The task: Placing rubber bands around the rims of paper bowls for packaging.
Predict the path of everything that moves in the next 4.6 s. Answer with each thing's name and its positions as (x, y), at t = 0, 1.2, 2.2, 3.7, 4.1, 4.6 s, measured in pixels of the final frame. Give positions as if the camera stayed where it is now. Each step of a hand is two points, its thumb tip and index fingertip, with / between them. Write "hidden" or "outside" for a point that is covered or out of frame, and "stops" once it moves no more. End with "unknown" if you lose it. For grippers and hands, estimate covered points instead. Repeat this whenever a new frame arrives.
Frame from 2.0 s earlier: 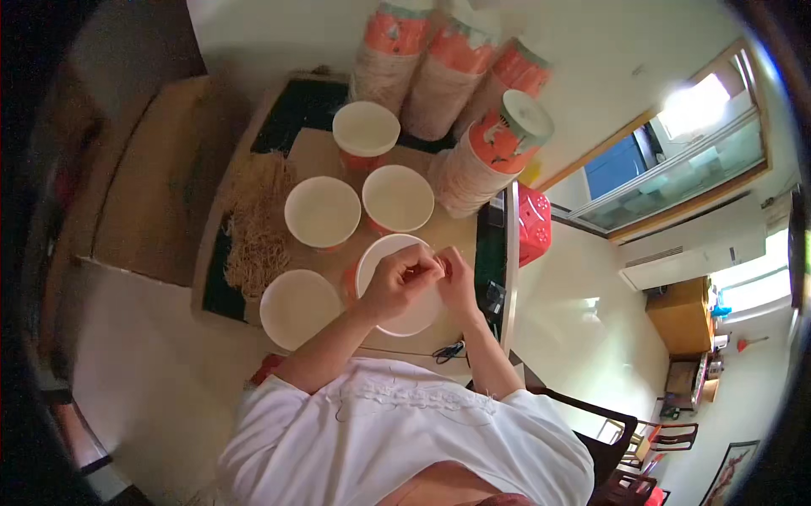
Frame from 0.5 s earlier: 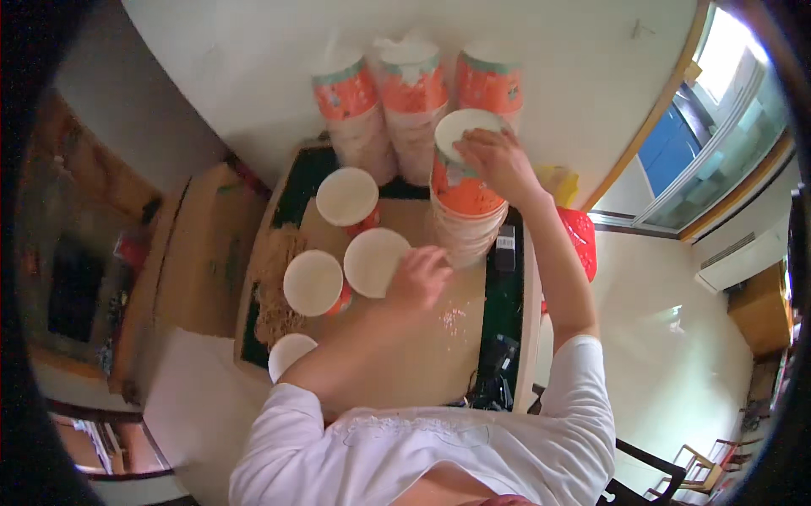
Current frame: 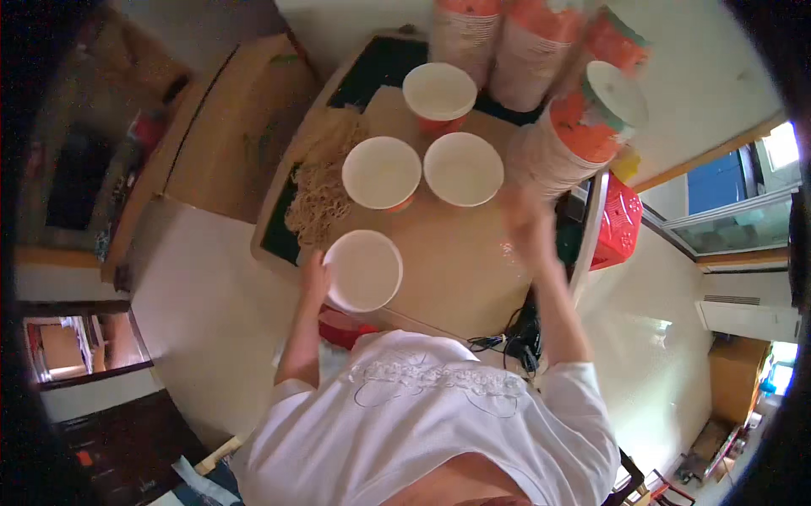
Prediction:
orange paper bowl: (362, 271) (419, 269) (418, 268) (428, 267) (429, 265) (414, 255)
thin tan band: hidden hidden (286, 186) (439, 294) (457, 270) (459, 259)
left hand: (328, 264)/(319, 254) (326, 196)/(322, 197) (269, 181)/(266, 182) (433, 298)/(436, 294) (451, 274)/(452, 275) (446, 284)/(444, 254)
right hand: (511, 209)/(508, 192) (563, 263)/(559, 236) (432, 288)/(423, 278) (446, 299)/(447, 297) (463, 274)/(464, 272) (461, 262)/(463, 260)

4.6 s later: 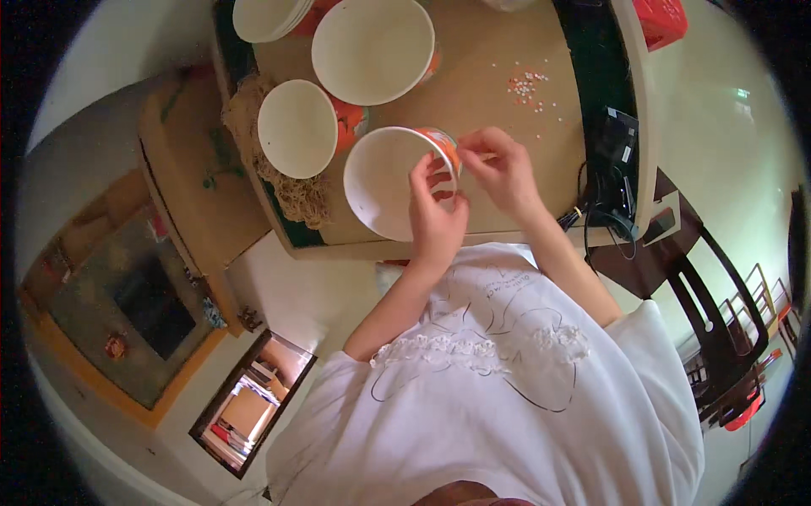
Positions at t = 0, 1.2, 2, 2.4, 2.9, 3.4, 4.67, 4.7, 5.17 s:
orange paper bowl: (400, 183) (410, 198) (403, 184) (406, 166) (418, 176) (413, 182) stops
thin tan band: (457, 152) (494, 198) (443, 196) (448, 180) (456, 185) (449, 179) stops
left hand: (463, 192)/(436, 156) (431, 186)/(436, 188) (453, 206)/(446, 194) (455, 190)/(449, 184) (457, 190)/(459, 195) (445, 171)/(446, 176) (437, 185)/(446, 183) (436, 184)/(445, 182) (443, 184)/(447, 180)
right hand: (463, 154)/(465, 148) (466, 246)/(458, 222) (445, 175)/(448, 170) (454, 178)/(454, 173) (466, 191)/(463, 187) (456, 192)/(449, 181) (454, 180)/(458, 178) stops

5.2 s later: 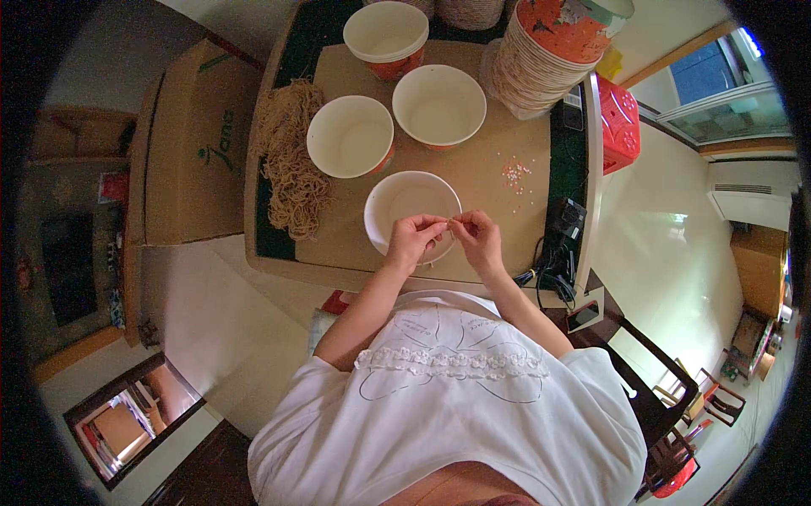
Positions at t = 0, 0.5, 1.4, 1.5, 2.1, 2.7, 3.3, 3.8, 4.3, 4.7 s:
orange paper bowl: (412, 216) (412, 217) (406, 220) (406, 220) (407, 216) (410, 220) (402, 230) (403, 232) (388, 232) (397, 230)
thin tan band: (449, 224) (447, 224) (445, 224) (446, 225) (438, 224) (429, 225) (435, 230) (442, 262) (426, 267) (384, 263)
left hand: (442, 225)/(445, 223) (442, 226)/(444, 225) (436, 220)/(439, 222) (438, 221)/(440, 223) (434, 219)/(436, 221) (425, 219)/(424, 219) (430, 224)/(425, 225) (432, 272)/(425, 275) (425, 292)/(420, 289) (351, 257)/(347, 255)
right hand: (451, 224)/(454, 225) (453, 226)/(453, 224) (447, 234)/(451, 229) (447, 234)/(451, 229) (444, 230)/(447, 223) (443, 233)/(444, 230) (442, 241)/(444, 238) (452, 255)/(450, 250) (449, 247)/(433, 232) (439, 263)/(431, 263)

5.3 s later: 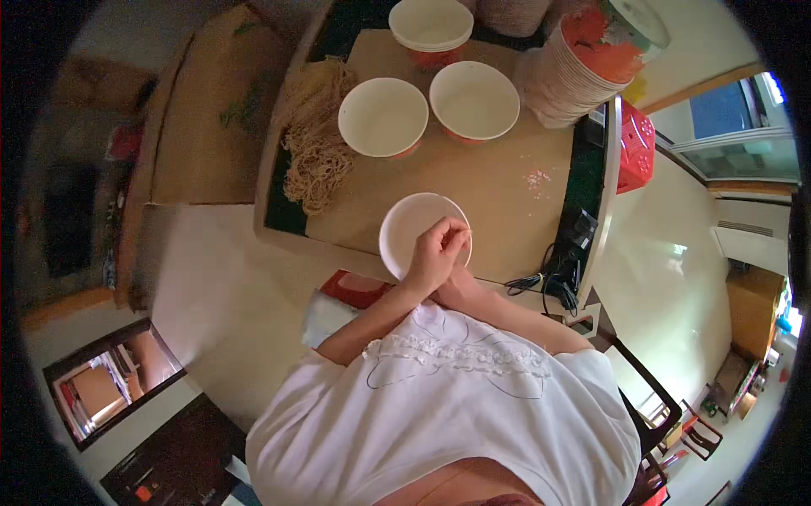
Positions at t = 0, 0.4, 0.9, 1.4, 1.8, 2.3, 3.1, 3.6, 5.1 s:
orange paper bowl: (424, 238) (441, 234) (443, 237) (441, 237) (442, 239) (418, 216) (426, 219) (431, 231) (435, 220)
thin tan band: (466, 240) (465, 247) (488, 207) (478, 224) (477, 209) (413, 223) (415, 224) (410, 229) (413, 232)
left hand: (462, 232)/(460, 235) (457, 262)/(454, 254) (462, 239)/(469, 218) (474, 229)/(472, 225) (467, 221)/(463, 215) (456, 237)/(455, 219) (456, 240)/(455, 228) (460, 227)/(458, 224) (461, 224)/(465, 228)
right hand: (427, 290)/(421, 282) (479, 231)/(463, 236) (489, 218)/(483, 221) (488, 228)/(488, 225) (488, 207)/(485, 206) (469, 223)/(470, 221) (466, 234)/(468, 231) (489, 229)/(488, 225) (473, 232)/(473, 226)

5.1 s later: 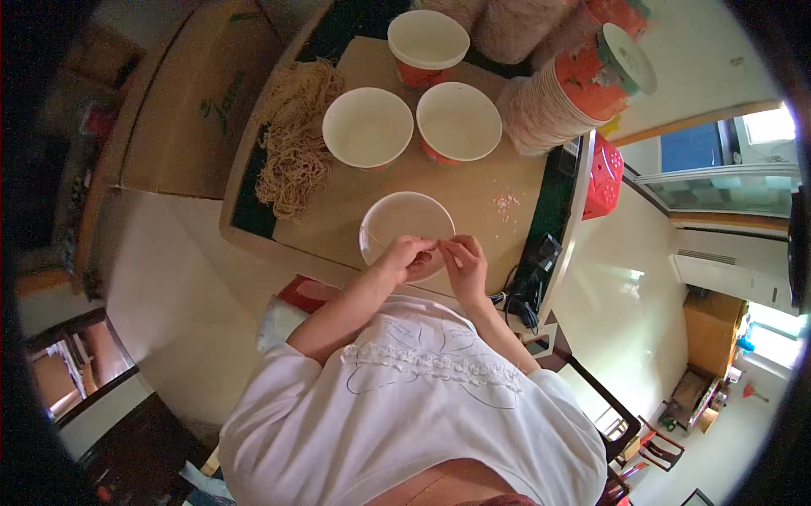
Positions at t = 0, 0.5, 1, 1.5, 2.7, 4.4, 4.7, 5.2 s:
thin tan band: (384, 245) (380, 246) (378, 246) (377, 244) (373, 246) (424, 242) (425, 240) (445, 243)
left hand: (432, 241)/(435, 245) (433, 244)/(437, 245) (432, 242)/(435, 244) (430, 241)/(434, 243) (431, 244)/(432, 246) (422, 237)/(423, 241) (420, 231)/(416, 235) (438, 259)/(436, 257)
right hand: (445, 250)/(445, 244) (442, 253)/(442, 247) (443, 250)/(444, 246) (442, 251)/(441, 247) (441, 253)/(442, 249) (431, 250)/(433, 246) (432, 252)/(435, 249) (449, 240)/(452, 223)

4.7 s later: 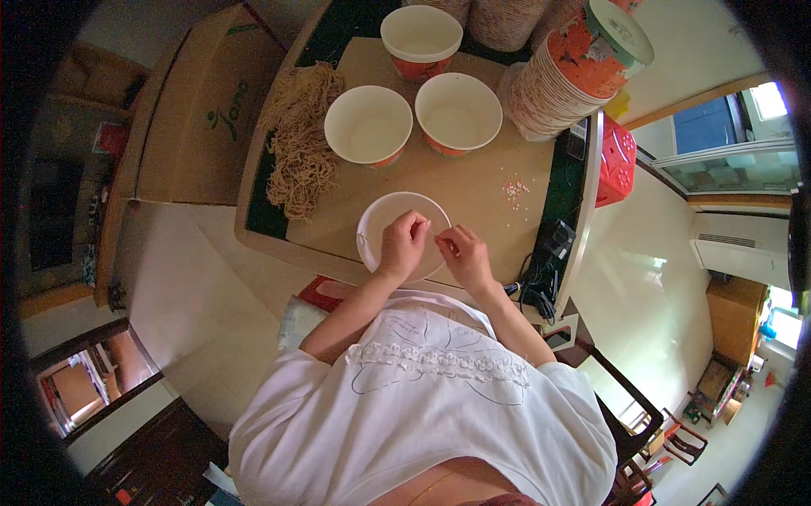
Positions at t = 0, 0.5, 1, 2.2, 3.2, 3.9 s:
orange paper bowl: (403, 237) (411, 237) (421, 220) (691, 20) (602, 42) (596, 42)
orange paper bowl: (369, 125) (369, 125) (369, 125) (369, 125) (369, 125) (384, 192)
orange paper bowl: (459, 113) (459, 113) (459, 113) (459, 113) (459, 113) (469, 161)
thin tan band: (432, 231) (450, 233) (448, 220) hidden hidden hidden
left hand: (427, 223)/(424, 228) (444, 250)/(442, 248) (441, 220)/(441, 227) (632, 27)/(629, 32) (500, 77)/(510, 63) (401, 224)/(402, 217)
right hand: (440, 243)/(443, 240) (456, 230)/(458, 214) (461, 224)/(463, 213) (701, 109)/(708, 87) (620, 43)/(613, 27) (467, 209)/(459, 198)

